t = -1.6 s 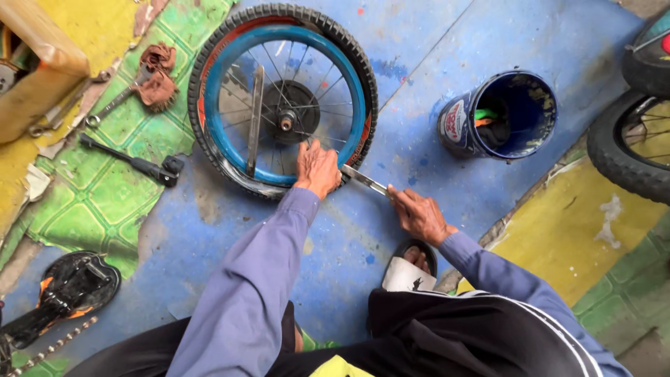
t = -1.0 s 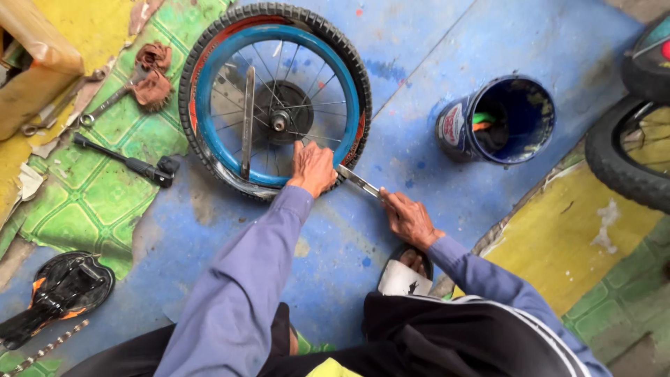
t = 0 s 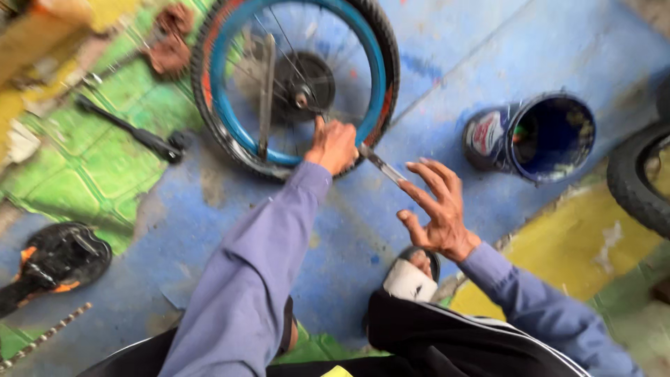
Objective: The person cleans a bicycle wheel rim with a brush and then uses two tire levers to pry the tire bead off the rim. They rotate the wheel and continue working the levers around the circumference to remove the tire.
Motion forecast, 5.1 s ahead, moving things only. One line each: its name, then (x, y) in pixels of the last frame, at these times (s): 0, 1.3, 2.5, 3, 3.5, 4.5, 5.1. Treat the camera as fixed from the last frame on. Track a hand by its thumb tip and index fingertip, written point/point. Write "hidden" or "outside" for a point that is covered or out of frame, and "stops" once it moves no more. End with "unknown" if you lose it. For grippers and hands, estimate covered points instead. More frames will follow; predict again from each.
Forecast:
bicycle wheel with blue rim: (295, 75) (301, 75) (299, 74) (309, 74) (309, 68) (305, 74) (306, 78)
metal tire lever: (384, 167) hidden (373, 143) (419, 137) (419, 151) (411, 146) (402, 162)
metal tire lever: (266, 96) (276, 93) (257, 86) (274, 73) (279, 59) (269, 78) (265, 83)
left hand: (353, 149)/(347, 145) (365, 147)/(360, 114) (342, 156)/(346, 123) (341, 165)/(349, 132) (378, 145)/(367, 126) (380, 140)/(363, 130) (380, 146)/(361, 136)
right hand: (398, 206)/(403, 182) (357, 54)/(393, 61) (383, 146)/(392, 144) (431, 140)/(448, 146) (440, 171)/(441, 155) (434, 163)/(432, 146) (396, 171)/(405, 154)

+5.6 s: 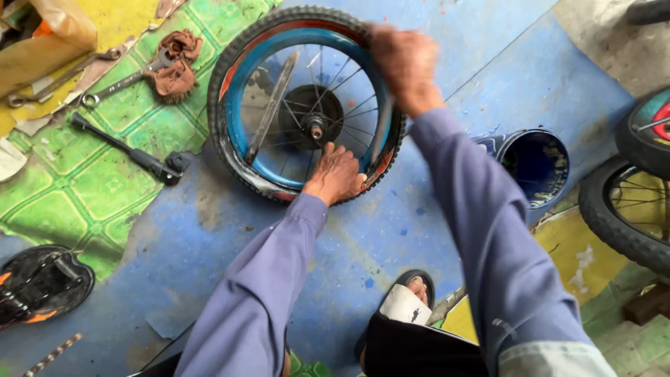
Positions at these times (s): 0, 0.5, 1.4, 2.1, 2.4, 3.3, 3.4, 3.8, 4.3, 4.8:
metal tire lever: (381, 128) (381, 186) (401, 186) (398, 183) (381, 182) (399, 155) (395, 159) (383, 155) (369, 151) (413, 149)
metal tire lever: (272, 106) (271, 84) (274, 83) (274, 85) (273, 85) (297, 60) (296, 60) (290, 67) (297, 68) (280, 68)
left hand: (363, 180)/(349, 174) (330, 190)/(335, 173) (359, 173)/(351, 156) (363, 171)/(353, 158) (363, 172)/(354, 160) (337, 191)/(343, 169) (335, 191)/(340, 172) (330, 192)/(340, 161) (327, 210)/(336, 164) (373, 175)/(360, 144)
right hand: (379, 29)/(379, 39) (403, 170)/(422, 185) (431, 211)/(426, 191) (420, 204)/(414, 184) (390, 205)/(386, 189) (418, 107)/(434, 127) (405, 141)/(427, 139) (372, 153)/(364, 139) (389, 131)/(403, 127) (425, 176)/(438, 182)

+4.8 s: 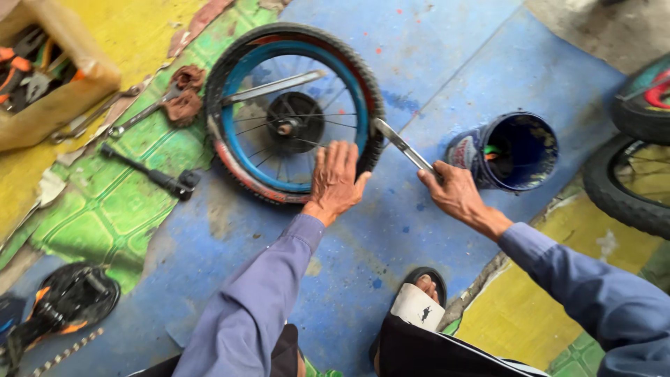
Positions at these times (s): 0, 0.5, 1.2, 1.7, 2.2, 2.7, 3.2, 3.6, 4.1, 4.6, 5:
metal tire lever: (405, 148) (406, 177) (402, 178) (378, 174) (353, 153) (351, 133) (374, 126) (376, 130) (408, 172) (405, 178) (397, 180)
metal tire lever: (273, 87) (288, 90) (294, 94) (281, 100) (271, 98) (276, 100) (291, 91) (290, 96) (293, 93) stops
left hand: (369, 176)/(353, 148) (372, 172)/(356, 157) (376, 173)/(360, 160) (370, 171)/(358, 159) (372, 164)/(357, 154) (374, 169)/(358, 156) (377, 193)/(357, 147) (375, 193)/(357, 149) (377, 193)/(359, 149) (374, 191)/(358, 148) (349, 205)/(347, 192)
right hand: (419, 172)/(435, 177) (428, 194)/(430, 184) (419, 194)/(418, 176) (370, 200)/(362, 181) (319, 136)/(326, 130) (318, 113)/(334, 118) (365, 85)/(369, 99) (366, 95)/(373, 104) (432, 174)/(433, 167) (428, 192)/(424, 176) (417, 196)/(414, 177)

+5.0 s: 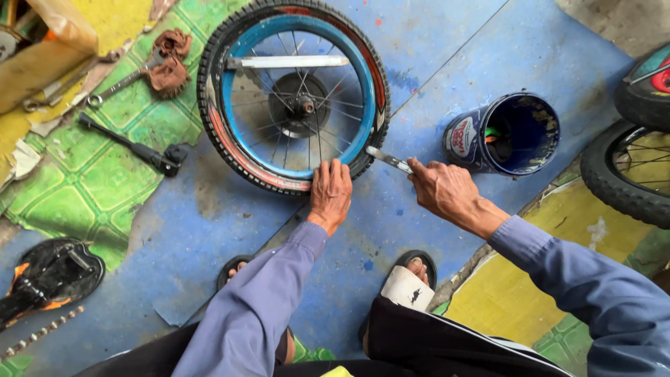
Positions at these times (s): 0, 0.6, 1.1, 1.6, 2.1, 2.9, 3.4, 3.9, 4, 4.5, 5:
metal tire lever: (393, 161) (387, 168) (385, 154) (407, 149) (385, 171) (384, 170) (384, 171) (375, 168) (349, 161) (366, 112) (380, 150)
metal tire lever: (288, 62) (283, 67) (268, 70) (300, 53) (309, 63) (314, 61) (313, 62) (312, 65) (312, 66) (318, 67) (331, 71)
left hand: (343, 186)/(341, 172) (339, 192)/(337, 173) (362, 179)/(336, 160) (370, 145)/(354, 142) (355, 172)/(340, 163) (350, 174)/(344, 168) (356, 172)/(344, 167) (360, 174)/(344, 157) (361, 176)/(346, 155) (350, 194)/(342, 160) (331, 184)/(329, 176)
right hand: (412, 179)/(410, 159) (409, 186)/(407, 168) (410, 178)/(408, 156) (429, 171)/(428, 153) (406, 189)/(404, 170) (403, 187)/(399, 168) (403, 186)/(400, 168) (380, 182)/(373, 161) (339, 169)/(341, 156) (368, 46)/(375, 62) (427, 128)/(427, 136)

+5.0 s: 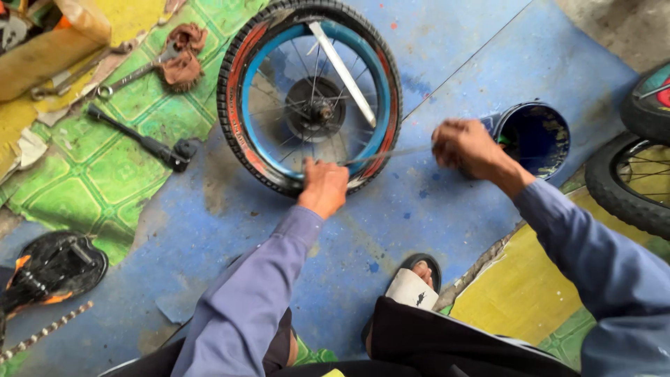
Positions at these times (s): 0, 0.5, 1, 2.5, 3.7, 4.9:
metal tire lever: (389, 154) (385, 180) (417, 161) (406, 159) (415, 169) (418, 108)
metal tire lever: (343, 73) (339, 74) (335, 75) (336, 77) (346, 78) (345, 96)
left hand: (338, 185)/(337, 177) (360, 165)/(360, 152) (374, 159)/(361, 146) (378, 161)/(362, 148) (378, 170)/(364, 151) (335, 204)/(335, 182)
right hand: (438, 134)/(436, 142) (390, 185)/(396, 186) (437, 178)/(436, 165) (430, 168)/(427, 158) (445, 194)/(432, 164) (456, 51)/(451, 69)

